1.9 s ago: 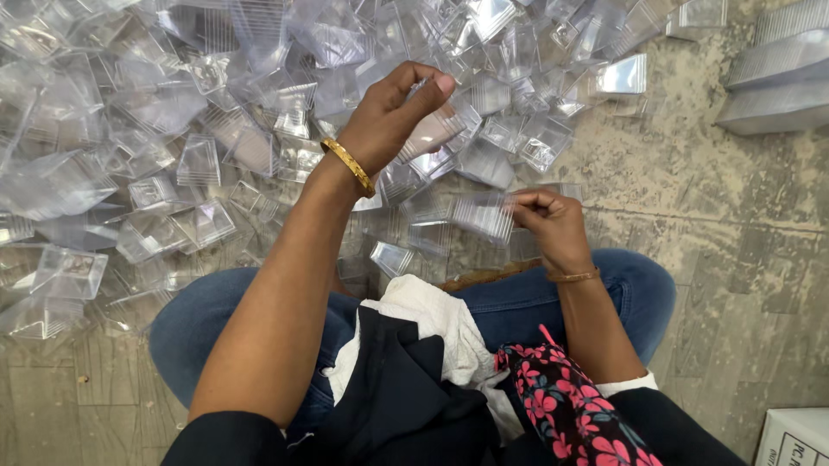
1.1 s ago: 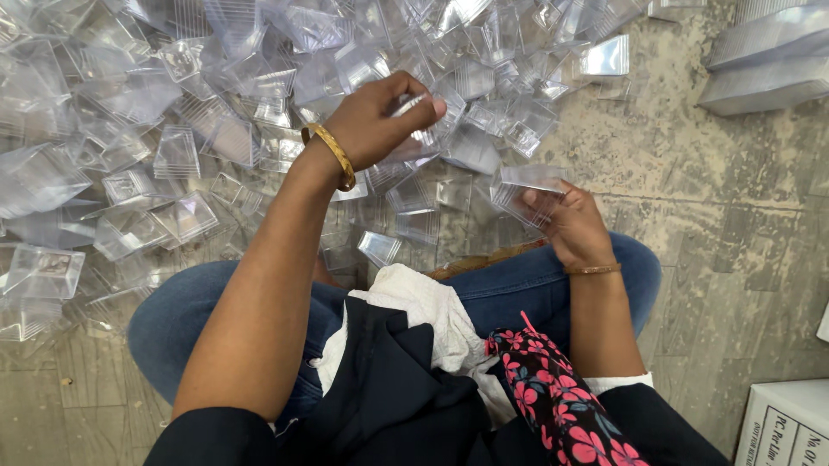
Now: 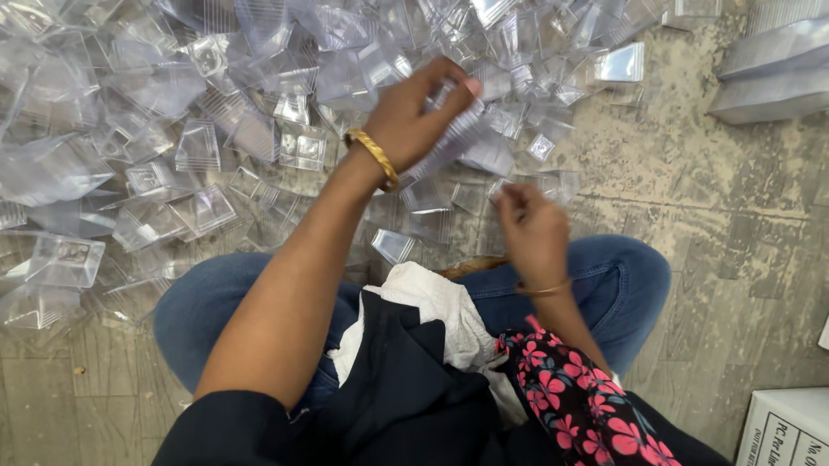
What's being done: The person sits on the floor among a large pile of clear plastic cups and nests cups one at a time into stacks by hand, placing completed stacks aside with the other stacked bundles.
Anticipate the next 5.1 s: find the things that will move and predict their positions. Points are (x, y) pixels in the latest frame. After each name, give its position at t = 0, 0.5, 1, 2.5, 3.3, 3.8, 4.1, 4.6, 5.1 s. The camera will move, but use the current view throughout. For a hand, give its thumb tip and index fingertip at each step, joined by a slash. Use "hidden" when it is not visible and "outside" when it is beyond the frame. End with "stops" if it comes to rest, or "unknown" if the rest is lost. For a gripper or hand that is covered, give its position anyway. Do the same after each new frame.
stack of clear plastic cups: (440, 140) (423, 142) (448, 191) (422, 159) (439, 202) (433, 166) (448, 156) (465, 135) (467, 105)
clear plastic cup: (488, 153) (488, 153) hidden (487, 161) (525, 162) hidden hidden hidden hidden
left hand: (476, 97)/(460, 94) (465, 103)/(440, 93) (496, 154)/(500, 119) (468, 93)/(466, 86) (493, 157)/(494, 134) (467, 99)/(471, 86) (468, 93)/(477, 69) (440, 56)/(472, 34) (425, 53)/outside
right hand: (494, 196)/(496, 190) (440, 202)/(447, 183) (515, 171)/(501, 153) (481, 159)/(506, 146) (526, 159)/(521, 162) (589, 92)/(613, 73) (559, 93)/(563, 81) (433, 209)/(433, 166) (434, 188)/(489, 130)

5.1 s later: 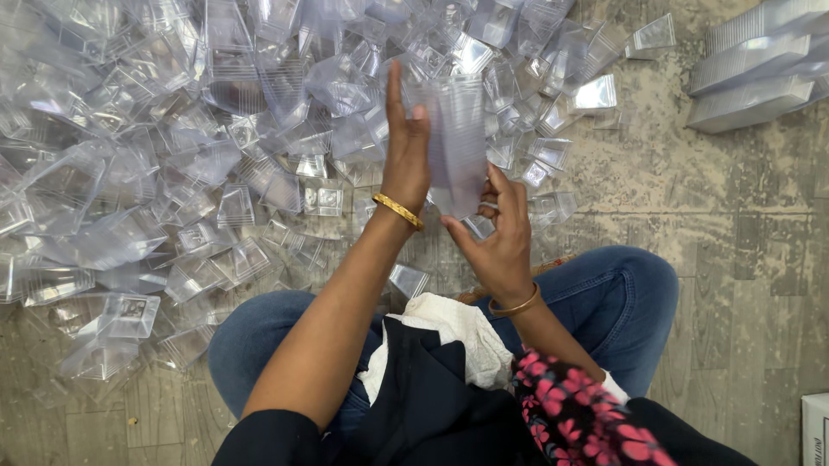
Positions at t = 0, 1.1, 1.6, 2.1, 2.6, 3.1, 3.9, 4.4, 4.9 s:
stack of clear plastic cups: (456, 145) (555, 176) (726, 123) stops
stack of clear plastic cups: hidden hidden hidden hidden hidden (416, 195) (414, 197) (431, 199) (449, 230)
left hand: (421, 107)/(404, 62) (452, 143)/(436, 110) (377, 172)/(363, 120) (393, 162)/(378, 108) (406, 163)/(389, 109) (429, 189)/(425, 172) (418, 167)/(414, 164) (430, 169)/(435, 166) (460, 216)/(455, 192)
right hand: (443, 221)/(486, 164) (554, 194)/(580, 157) (704, 101)/(697, 97) (468, 209)/(484, 166) (532, 183)/(543, 166) (471, 196)/(469, 183) (506, 129)/(509, 124) (483, 195)/(485, 181) (479, 213)/(469, 201)

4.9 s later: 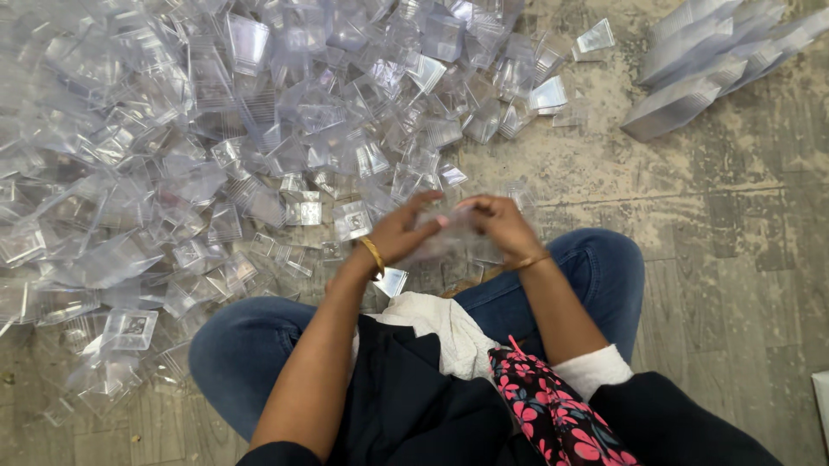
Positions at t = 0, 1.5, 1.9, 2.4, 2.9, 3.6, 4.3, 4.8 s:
stack of clear plastic cups: (434, 237) (403, 204) (406, 216) (429, 239) (411, 227) (416, 226) (425, 233) (417, 225)
clear plastic cup: hidden (467, 149) (492, 178) hidden hidden hidden hidden hidden
clear plastic cup: hidden hidden (487, 123) (487, 123) (498, 136) hidden hidden hidden
clear plastic cup: hidden hidden hidden hidden hidden (522, 129) (522, 129) (513, 152)
left hand: (442, 222)/(437, 201) (405, 181)/(397, 189) (414, 183)/(402, 189) (446, 213)/(444, 186) (421, 196)/(413, 201) (424, 194)/(425, 194) (433, 206)/(434, 184) (410, 180)/(433, 177)
right hand: (464, 221)/(454, 210) (460, 163)/(461, 146) (511, 165)/(508, 167) (449, 211)/(441, 217) (514, 143)/(512, 141) (538, 98)/(568, 67) (459, 202)/(445, 191) (504, 143)/(508, 151)

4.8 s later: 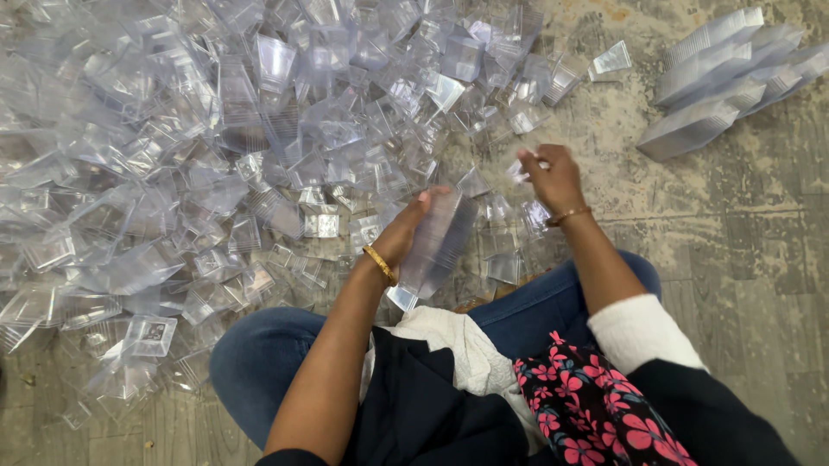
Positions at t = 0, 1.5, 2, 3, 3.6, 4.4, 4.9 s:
stack of clear plastic cups: (435, 242) (700, 106) stops
stack of clear plastic cups: hidden hidden hidden (403, 228) (421, 246) (393, 212) (398, 214)
left hand: (425, 194)/(447, 192) (332, 192)/(311, 169) (341, 205)/(318, 183) (404, 224)/(390, 201) (429, 225)/(430, 205) (387, 176)/(386, 194) (403, 195)/(400, 178)
right hand: (518, 159)/(521, 167) (615, 129)/(642, 119) (470, 231)/(479, 193) (439, 226)/(436, 216) (458, 223)/(455, 213) (435, 187)/(436, 172) (486, 194)/(487, 180)

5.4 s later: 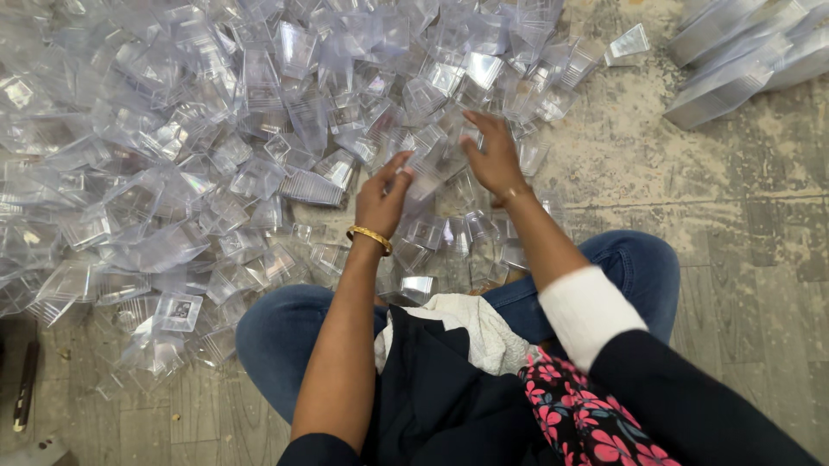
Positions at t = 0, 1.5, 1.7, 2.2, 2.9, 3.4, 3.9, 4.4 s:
stack of clear plastic cups: (417, 188) (265, 186) (290, 183) (405, 189) (425, 218) (430, 221) (427, 232) (428, 235)
clear plastic cup: hidden (519, 184) (510, 199) (489, 192) hidden hidden hidden hidden
clear plastic cup: hidden hidden hidden hidden (510, 186) (448, 188) hidden hidden
left hand: (410, 172)/(408, 152) (220, 182)/(219, 150) (252, 172)/(249, 141) (396, 172)/(402, 150) (425, 194)/(434, 176) (431, 201)/(431, 183) (429, 198)/(426, 187) (431, 197)/(425, 199)
right hand: (462, 139)/(463, 110) (522, 179)/(540, 176) (515, 194)/(523, 199) (506, 203)/(507, 184) (525, 199)/(529, 182) (460, 197)/(458, 186) (485, 175)/(489, 157) (538, 210)/(539, 201)

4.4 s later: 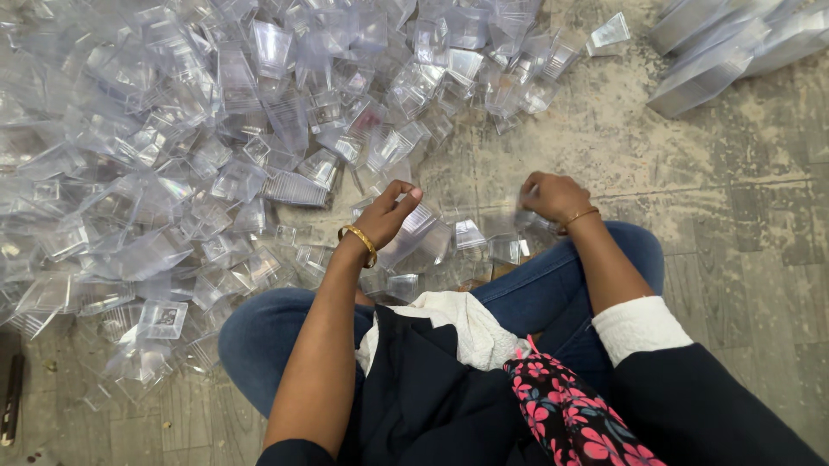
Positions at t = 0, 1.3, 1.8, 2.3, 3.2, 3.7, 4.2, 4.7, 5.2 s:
stack of clear plastic cups: (414, 233) (419, 222) (562, 157) (708, 76) (725, 62) stops
stack of clear plastic cups: hidden hidden hidden hidden hidden hidden (421, 176) (417, 198) (424, 202)
clear plastic cup: hidden hidden hidden hidden hidden hidden (496, 233) (496, 233) (480, 225)
left hand: (418, 194)/(413, 196) (405, 172)/(424, 169) (406, 188)/(419, 184) (391, 197)/(401, 191) (363, 246)/(320, 212) (403, 198)/(382, 153) (424, 192)/(422, 167) (431, 194)/(410, 185) (437, 207)/(407, 194)
right hand: (527, 204)/(528, 195) (474, 178)/(460, 142) (543, 178)/(579, 149) (671, 102)/(704, 97) (455, 263)/(452, 206) (447, 233)/(446, 213) (500, 148)/(499, 146) (500, 179)/(500, 172) (491, 220)/(492, 219)

